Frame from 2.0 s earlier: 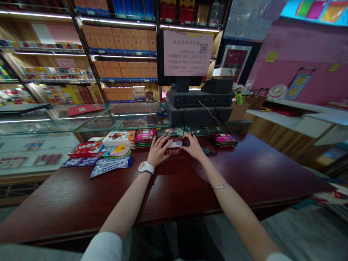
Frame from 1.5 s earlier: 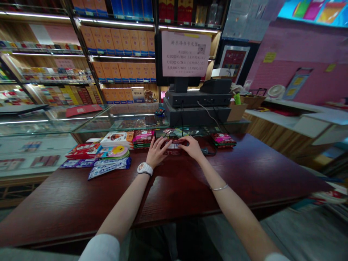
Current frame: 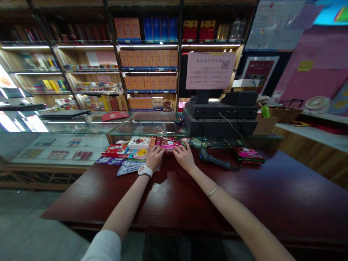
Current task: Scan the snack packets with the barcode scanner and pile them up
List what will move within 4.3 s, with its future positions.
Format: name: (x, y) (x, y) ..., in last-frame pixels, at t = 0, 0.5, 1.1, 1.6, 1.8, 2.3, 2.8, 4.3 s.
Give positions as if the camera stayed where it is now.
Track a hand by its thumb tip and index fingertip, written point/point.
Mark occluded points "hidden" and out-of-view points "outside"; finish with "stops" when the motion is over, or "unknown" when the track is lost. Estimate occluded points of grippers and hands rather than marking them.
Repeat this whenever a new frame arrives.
pink and brown snack packet: (170, 144) (165, 142) stops
left hand: (163, 152)/(165, 151) (157, 151)/(159, 148) (158, 150)/(159, 149) (158, 154)/(160, 145) (161, 155)/(160, 145) (160, 157)/(159, 145) (167, 158)/(167, 145) (248, 165)/(246, 154)
right hand: (175, 153)/(171, 152) (167, 151)/(164, 149) (168, 155)/(165, 151) (168, 156)/(165, 147) (167, 157)/(165, 147) (166, 158)/(164, 146) (175, 158)/(173, 146) (254, 165)/(258, 156)

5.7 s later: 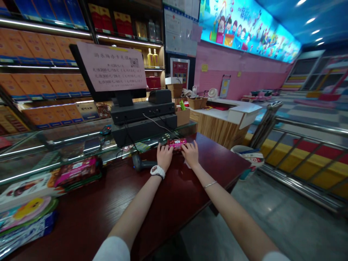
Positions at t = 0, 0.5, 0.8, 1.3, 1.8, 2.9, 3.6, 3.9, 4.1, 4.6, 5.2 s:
pink and brown snack packet: (177, 144) (147, 155) (120, 162) (108, 168) (104, 167) (107, 170) (109, 172) (109, 174) (107, 174) (110, 179) (110, 179)
left hand: (171, 151)/(172, 149) (146, 169)/(138, 154) (122, 174)/(111, 162) (110, 180)/(96, 169) (98, 182)/(93, 169) (102, 186)/(96, 171) (96, 188)/(101, 173) (95, 186)/(98, 176) (96, 186)/(94, 171) (99, 190)/(103, 171) (104, 191)/(103, 177)
right hand: (182, 150)/(180, 146) (156, 157)/(151, 155) (131, 162)/(126, 160) (122, 170)/(114, 164) (116, 173)/(109, 167) (117, 177)/(109, 166) (124, 172)/(113, 168) (118, 171)/(115, 170) (114, 171)/(115, 168) (113, 173)/(116, 168) (117, 186)/(108, 171)

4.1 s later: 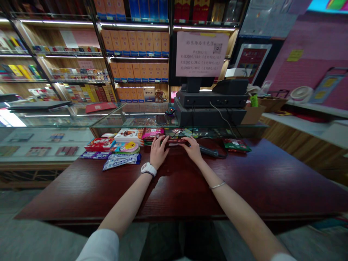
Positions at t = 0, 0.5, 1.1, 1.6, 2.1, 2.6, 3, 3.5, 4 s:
black handheld barcode scanner: (204, 150) (204, 150) (204, 150) (204, 150) (204, 150) (204, 150) (200, 147) (200, 147) (199, 136)
left hand: (167, 148)/(169, 137) (167, 152)/(174, 139) (170, 154)/(171, 144) (169, 155)/(172, 147) (168, 154)/(171, 145) stops
right hand: (181, 142)/(181, 140) (180, 143)/(181, 140) (177, 154)/(174, 141) (177, 155)/(174, 144) (180, 149)/(178, 137) (192, 152)/(193, 138) (196, 152)/(197, 138) (197, 150)/(198, 142) (199, 142)/(203, 128)

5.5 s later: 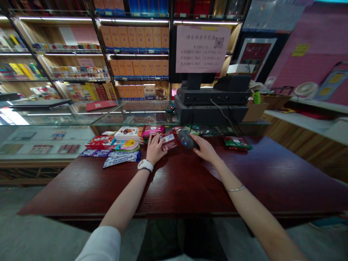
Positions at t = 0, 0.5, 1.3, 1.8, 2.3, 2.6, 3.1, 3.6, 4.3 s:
pink and brown snack packet: (168, 141) (169, 142) (171, 143) (178, 147) (176, 146) (176, 143) (172, 150) (159, 155) (155, 157)
black handheld barcode scanner: (189, 142) (198, 146) (200, 146) (204, 147) stops
left hand: (165, 149)/(166, 141) (166, 150)/(166, 141) (168, 151)/(169, 143) (173, 155)/(176, 148) (169, 151)/(174, 146) (169, 146)/(174, 142) (164, 154)/(171, 151) (155, 161)/(159, 158) (155, 173)/(154, 164)
right hand: (194, 147)/(189, 134) (202, 150)/(196, 136) (202, 143)/(196, 133) (186, 147)/(185, 135) (180, 143)/(180, 141) (180, 144)/(179, 144) (176, 154)/(174, 153) (167, 163)/(159, 157) (161, 168)/(158, 164)

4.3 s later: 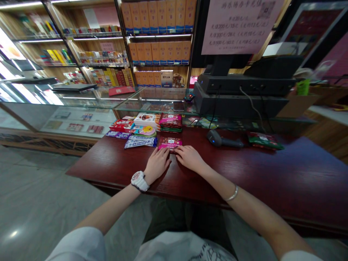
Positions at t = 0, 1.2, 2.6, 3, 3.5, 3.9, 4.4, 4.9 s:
left hand: (170, 159)/(170, 150) (141, 147)/(150, 140) (138, 146)/(142, 139) (141, 144)/(141, 136) (145, 140)/(144, 131) (163, 150)/(164, 140) (170, 151)/(170, 140) (202, 147)/(203, 134)
right hand: (177, 156)/(174, 152) (174, 154)/(171, 143) (174, 154)/(172, 144) unknown

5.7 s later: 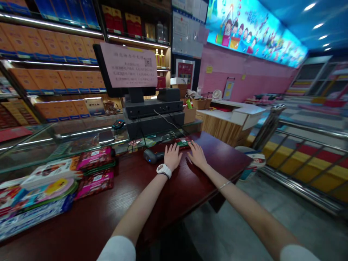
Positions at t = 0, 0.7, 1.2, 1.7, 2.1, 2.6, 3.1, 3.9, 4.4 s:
green and brown snack packet: (184, 141) (185, 143) (186, 144) (182, 138) (164, 140) (129, 150) (130, 149) (130, 150) (132, 156)
left hand: (182, 153)/(180, 145) (184, 147)/(179, 141) (182, 147)/(182, 143) (179, 146)/(180, 140) (160, 150)/(160, 146) (129, 159)/(126, 157) (128, 161)/(127, 160) (125, 163)/(126, 156) (123, 164)/(127, 158)
right hand: (189, 152)/(188, 142) (186, 148)/(189, 139) (188, 148)/(187, 142) (186, 145)/(185, 139) (173, 147)/(167, 140) (139, 155)/(134, 148) (138, 157)/(137, 147) (141, 157)/(136, 151) (140, 157)/(136, 155)

